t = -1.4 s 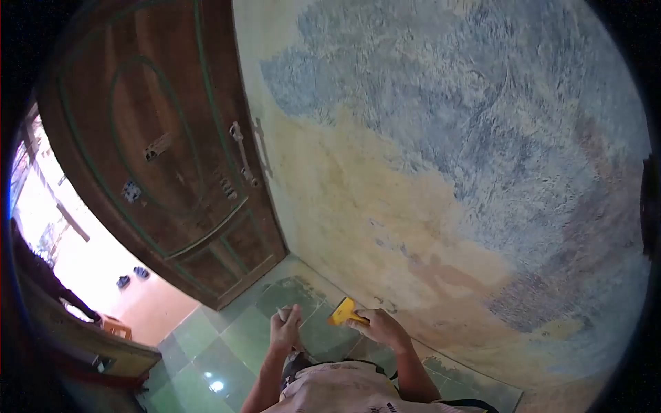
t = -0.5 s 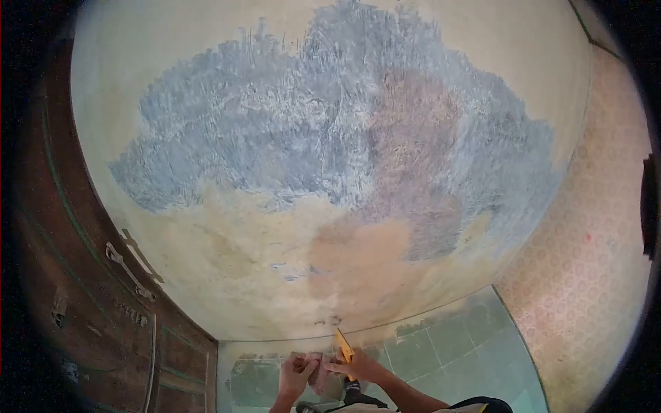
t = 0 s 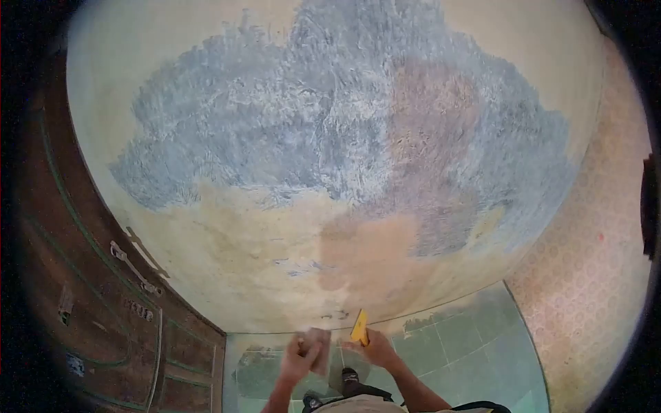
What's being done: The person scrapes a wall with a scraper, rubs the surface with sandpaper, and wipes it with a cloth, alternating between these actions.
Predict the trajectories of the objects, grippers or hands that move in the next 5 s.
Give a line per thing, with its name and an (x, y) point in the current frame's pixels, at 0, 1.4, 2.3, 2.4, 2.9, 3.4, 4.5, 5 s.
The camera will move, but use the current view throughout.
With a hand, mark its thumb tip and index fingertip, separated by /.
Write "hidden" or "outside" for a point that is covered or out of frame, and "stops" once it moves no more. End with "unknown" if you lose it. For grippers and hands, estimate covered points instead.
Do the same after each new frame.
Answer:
yellow scraper: (360, 330) (396, 296) (339, 325) (321, 327) (261, 342) (245, 308) (152, 211) (145, 201)
folded piece of sandpaper: (319, 350) (357, 208) (300, 336) (295, 338) (254, 350) (212, 354) (138, 221) (134, 208)
left hand: (318, 347)/(309, 347) (355, 213)/(362, 204) (292, 334)/(297, 341) (290, 338)/(294, 338) (254, 349)/(258, 347) (209, 348)/(218, 346) (145, 213)/(152, 221) (139, 201)/(145, 212)
right hand: (345, 345)/(361, 345) (389, 300)/(398, 309) (342, 334)/(346, 335) (327, 338)/(328, 338) (270, 350)/(268, 349) (249, 315)/(249, 318) (156, 211)/(152, 228) (151, 200)/(145, 218)

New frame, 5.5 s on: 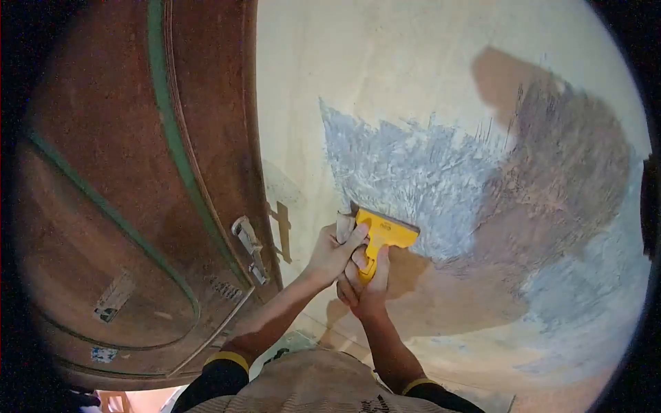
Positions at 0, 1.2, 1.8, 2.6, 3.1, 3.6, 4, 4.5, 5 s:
yellow scraper: (379, 237) (373, 237) (373, 237) (383, 239) (385, 231) (397, 243) (389, 227) (394, 231) (396, 240)
folded piece of sandpaper: (344, 226) (338, 226) (338, 230) (349, 230) (349, 224) (362, 232) (353, 224) (359, 222) (361, 230)
left hand: (363, 223)/(364, 241) (357, 224)/(357, 244) (358, 226)/(355, 245) (370, 230)/(368, 248) (367, 221)/(369, 243) (379, 230)/(379, 255) (370, 217)/(374, 238) (377, 217)/(376, 241) (378, 229)/(375, 255)
right hand: (389, 244)/(360, 265) (383, 247)/(349, 265) (380, 246)/(349, 264) (393, 252)/(360, 268) (396, 241)/(363, 262) (406, 254)/(374, 272) (398, 238)/(369, 263) (403, 247)/(370, 262) (406, 250)/(372, 270)

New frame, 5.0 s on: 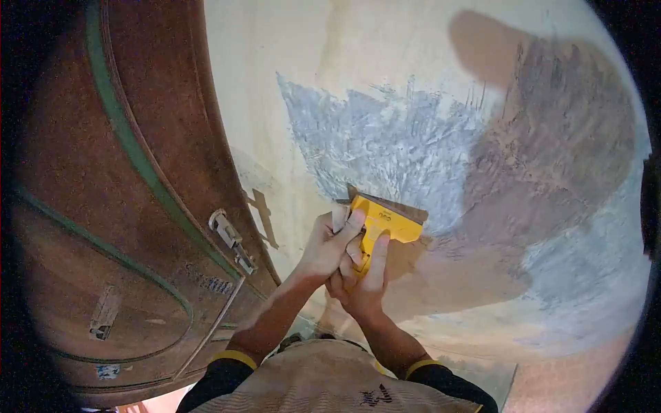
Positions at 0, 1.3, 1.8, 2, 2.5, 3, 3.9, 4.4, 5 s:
yellow scraper: (379, 225) (406, 229) (410, 234) (414, 216) (357, 219) (323, 185) (322, 191) (325, 193) (329, 196)
folded piece of sandpaper: (340, 216) (368, 222) (371, 224) (371, 204) (318, 215) (285, 183) (282, 180) (287, 189) (291, 192)
left hand: (358, 213)/(357, 241) (392, 214)/(385, 238) (393, 221)/(386, 241) (397, 206)/(389, 228) (342, 200)/(343, 221) (301, 175)/(309, 202) (300, 172)/(305, 200) (307, 180)/(309, 204) (306, 181)/(308, 204)
right hand: (391, 236)/(355, 260) (422, 240)/(384, 253) (420, 244)/(382, 254) (429, 230)/(386, 253) (368, 223)/(336, 250) (337, 200)/(305, 228) (333, 202)/(298, 226) (334, 199)/(302, 226) (337, 206)/(308, 231)

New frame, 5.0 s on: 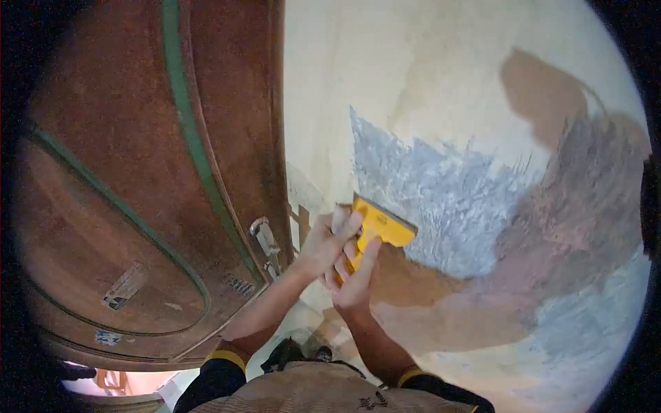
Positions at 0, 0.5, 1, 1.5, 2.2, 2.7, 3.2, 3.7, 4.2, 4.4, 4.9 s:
yellow scraper: (376, 228) (374, 194) (361, 223) (362, 211) (363, 179) (365, 197) (357, 167) (361, 177) (363, 173) (362, 153) (358, 174)
folded piece of sandpaper: (341, 217) (333, 179) (333, 206) (330, 197) (324, 163) (328, 181) (323, 156) (324, 163) (325, 161) (323, 144) (324, 164)
left hand: (357, 210)/(354, 230) (356, 176)/(352, 205) (350, 206)/(344, 231) (347, 192)/(348, 211) (346, 166)/(347, 191) (351, 173)/(350, 200) (346, 153)/(349, 181) (351, 157)/(351, 183) (349, 155)/(351, 184) (347, 135)/(353, 165) (347, 155)/(350, 184)
right hand: (382, 238)/(351, 256) (382, 211)/(342, 226) (370, 235)/(333, 247) (370, 222)/(335, 234) (375, 196)/(334, 216) (378, 205)/(340, 214) (368, 183)/(332, 200) (373, 189)/(337, 205) (374, 189)/(336, 206) (379, 165)/(341, 187) (371, 181)/(336, 197)

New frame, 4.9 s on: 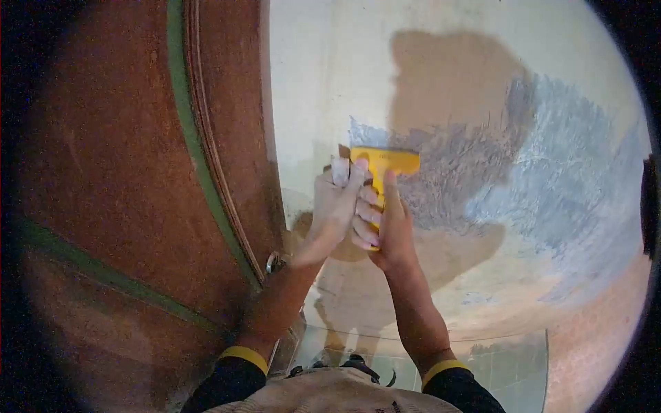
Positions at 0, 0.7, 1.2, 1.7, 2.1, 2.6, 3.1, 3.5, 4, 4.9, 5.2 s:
yellow scraper: (381, 167) (371, 142) (389, 159) (404, 145) (400, 152) (396, 148) (386, 130) (381, 155) (367, 137) (366, 147) (365, 146)
folded piece of sandpaper: (340, 171) (324, 145) (344, 151) (352, 138) (351, 146) (342, 140) (329, 123) (328, 148) (313, 132) (321, 148) (316, 148)
left hand: (362, 156)/(366, 181) (348, 132)/(353, 152) (372, 145)/(364, 165) (382, 130)/(377, 157) (380, 139)/(374, 158) (372, 130)/(365, 155) (363, 114)/(360, 142) (358, 136)/(353, 160) (342, 124)/(340, 149) (351, 136)/(348, 163) (342, 135)/(344, 158)
right hand: (394, 169)/(370, 191) (384, 148)/(358, 175) (400, 164)/(373, 188) (416, 151)/(391, 172) (414, 159)/(391, 181) (406, 146)/(382, 170) (396, 134)/(372, 158) (389, 157)/(368, 188) (376, 142)/(353, 174) (378, 151)/(358, 185) (372, 150)/(352, 184)

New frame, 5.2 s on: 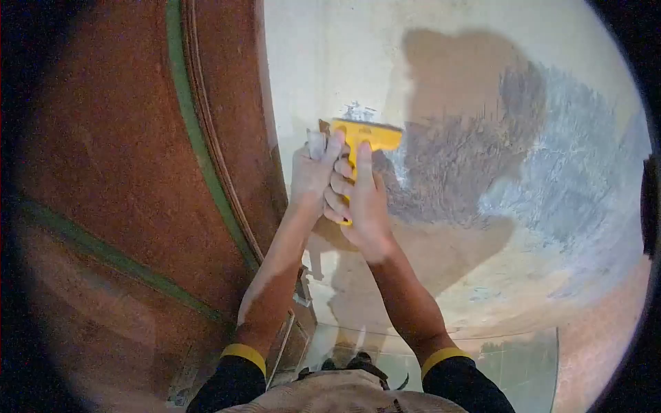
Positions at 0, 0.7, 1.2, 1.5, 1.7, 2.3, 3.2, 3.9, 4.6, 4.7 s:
yellow scraper: (360, 140) (374, 169) (360, 161) (375, 181) (376, 182) (371, 179) (376, 179) (370, 161) (363, 153) (374, 178)
folded piece of sandpaper: (316, 145) (336, 171) (323, 166) (338, 187) (341, 188) (337, 183) (343, 185) (333, 172) (327, 162) (341, 183)
left hand: (340, 131)/(343, 153) (357, 158)/(357, 181) (344, 155)/(349, 179) (357, 177)/(363, 198) (360, 175)/(363, 195) (353, 169)/(353, 186) (361, 175)/(364, 194) (357, 162)/(360, 183) (350, 156)/(351, 176) (357, 167)/(354, 183)
right hand: (368, 144)/(350, 177) (380, 166)/(367, 199) (364, 164)/(349, 195) (382, 181)/(370, 212) (383, 181)/(371, 213) (377, 176)/(366, 210) (384, 177)/(374, 206) (371, 164)/(368, 196) (369, 158)/(360, 190) (372, 169)/(366, 199)

